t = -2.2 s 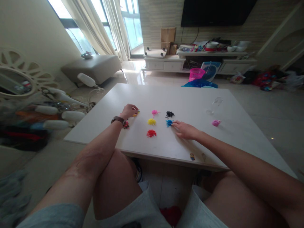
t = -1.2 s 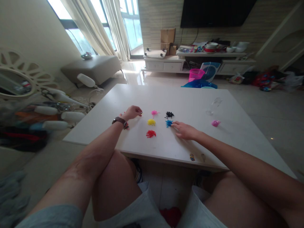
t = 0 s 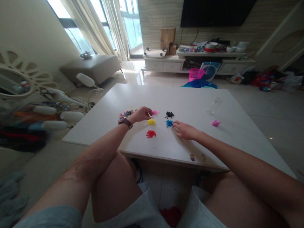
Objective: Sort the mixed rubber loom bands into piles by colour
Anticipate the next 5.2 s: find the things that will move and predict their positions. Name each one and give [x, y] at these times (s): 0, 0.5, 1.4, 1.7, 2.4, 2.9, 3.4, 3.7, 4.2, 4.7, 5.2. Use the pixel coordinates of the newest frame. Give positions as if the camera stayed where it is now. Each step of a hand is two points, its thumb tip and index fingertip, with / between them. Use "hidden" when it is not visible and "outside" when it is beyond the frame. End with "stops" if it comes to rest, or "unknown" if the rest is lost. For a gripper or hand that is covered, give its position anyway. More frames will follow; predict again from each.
black loom band: hidden [164, 122] [172, 117] [169, 117] hidden hidden hidden hidden hidden hidden hidden
pink loom band: hidden hidden hidden hidden hidden hidden hidden hidden [143, 115] [146, 117] [149, 116]
left hand: [151, 119]/[153, 116] [163, 123]/[166, 120] [157, 113]/[160, 111] [156, 113]/[158, 111] [141, 107]/[143, 106] [123, 113]/[123, 111] [128, 119]/[127, 117] [128, 118]/[128, 116] [141, 115]/[142, 115] [144, 116]/[145, 117] [145, 117]/[147, 115]
right hand: [177, 133]/[171, 129] [171, 132]/[163, 127] [173, 122]/[171, 116] [170, 120]/[168, 116] [170, 119]/[170, 116] [175, 134]/[177, 125] [175, 134]/[177, 125] [176, 133]/[177, 125] [160, 119]/[159, 119] [149, 120]/[145, 119] [150, 120]/[148, 117]

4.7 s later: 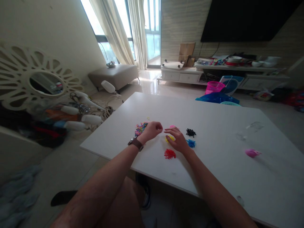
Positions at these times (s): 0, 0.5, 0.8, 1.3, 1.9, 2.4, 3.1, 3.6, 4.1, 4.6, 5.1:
left hand: [161, 130]/[162, 132] [163, 131]/[164, 130] [160, 130]/[163, 130] [154, 128]/[155, 128] [154, 130]/[156, 129] [152, 128]/[154, 128] [144, 125]/[144, 125] [140, 131]/[139, 130] [140, 133]/[140, 133] stops
right hand: [167, 137]/[163, 134] [168, 135]/[165, 131] [172, 133]/[171, 130] [171, 135]/[170, 135] [170, 134]/[170, 136] [176, 130]/[176, 129] [176, 130]/[176, 129] [176, 131]/[176, 130] stops

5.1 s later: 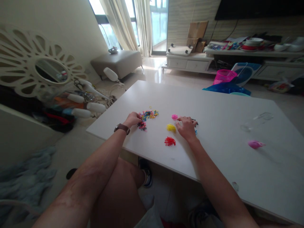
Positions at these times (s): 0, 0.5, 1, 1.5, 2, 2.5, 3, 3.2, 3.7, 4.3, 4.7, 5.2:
blue loom band: hidden hidden hidden [160, 123] [164, 126] [179, 120] [183, 128] [185, 130] hidden hidden hidden hidden
left hand: [142, 122]/[141, 121] [141, 121]/[141, 120] [143, 120]/[143, 119] [158, 124]/[158, 124] [162, 126]/[163, 126] [162, 123]/[162, 122] [146, 117]/[147, 117] [143, 119]/[144, 119] [143, 122]/[145, 119] [143, 118]/[143, 118] stops
right hand: [177, 122]/[177, 121] [177, 122]/[176, 121] [176, 123]/[176, 121] [168, 127]/[166, 126] [166, 129]/[165, 129] [181, 123]/[178, 122] [185, 126]/[185, 128] [187, 128]/[185, 130] [184, 126]/[183, 127] stops

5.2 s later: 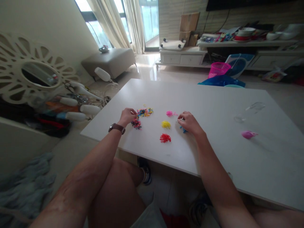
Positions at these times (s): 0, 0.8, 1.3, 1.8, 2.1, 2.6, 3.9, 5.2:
blue loom band: hidden [154, 118] [164, 121] [177, 120] [181, 126] hidden hidden hidden
left hand: [138, 116]/[137, 115] [154, 121]/[153, 118] [165, 124]/[164, 122] [164, 123]/[164, 123] [163, 123]/[163, 123] [163, 123]/[164, 123] [161, 120]/[162, 121] [140, 122]/[140, 122]
right hand: [179, 120]/[178, 121] [173, 120]/[173, 122] [166, 123]/[164, 124] [179, 120]/[178, 121] [184, 125]/[181, 126] [184, 126]/[180, 128] [185, 127]/[181, 128] [183, 123]/[179, 124]

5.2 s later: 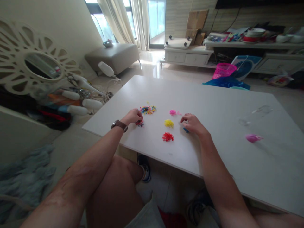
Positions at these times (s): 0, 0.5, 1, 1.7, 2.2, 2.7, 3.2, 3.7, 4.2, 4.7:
red loom band: hidden hidden hidden [163, 120] [166, 123] [167, 130] hidden hidden hidden hidden
pink loom band: hidden hidden hidden hidden hidden hidden [167, 121] [177, 114] [172, 109] hidden
left hand: [142, 120]/[142, 120] [143, 116]/[143, 115] [144, 115]/[143, 114] [164, 120]/[163, 119] [166, 121]/[166, 119] [166, 122]/[164, 119] [169, 124]/[168, 121] [153, 111]/[153, 110] [142, 109]/[143, 108] [143, 110]/[143, 109]
right hand: [185, 123]/[181, 124] [184, 122]/[181, 123] [184, 121]/[181, 123] [166, 124]/[166, 123] [169, 126]/[167, 126] [169, 131]/[168, 130] [167, 123]/[166, 124] [178, 114]/[178, 115] [171, 109]/[172, 109] [157, 111]/[156, 111]

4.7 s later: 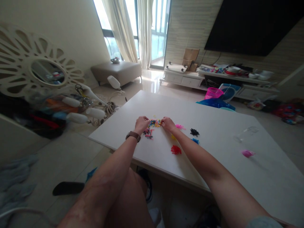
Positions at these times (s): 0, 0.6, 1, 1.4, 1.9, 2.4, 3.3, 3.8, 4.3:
black loom band: hidden [159, 121] [162, 122] [182, 128] [199, 134] [198, 135] [197, 129] hidden hidden
left hand: [149, 122]/[149, 122] [157, 123]/[157, 122] [163, 124]/[163, 123] [182, 130]/[182, 131] [199, 136]/[198, 137] [197, 138]/[197, 139] [186, 129]/[186, 130] unknown
right hand: [161, 124]/[160, 124] [160, 122]/[160, 122] [161, 122]/[162, 122] [181, 129]/[182, 128] [200, 135]/[199, 136] [198, 135]/[198, 138] [195, 129]/[199, 132] unknown

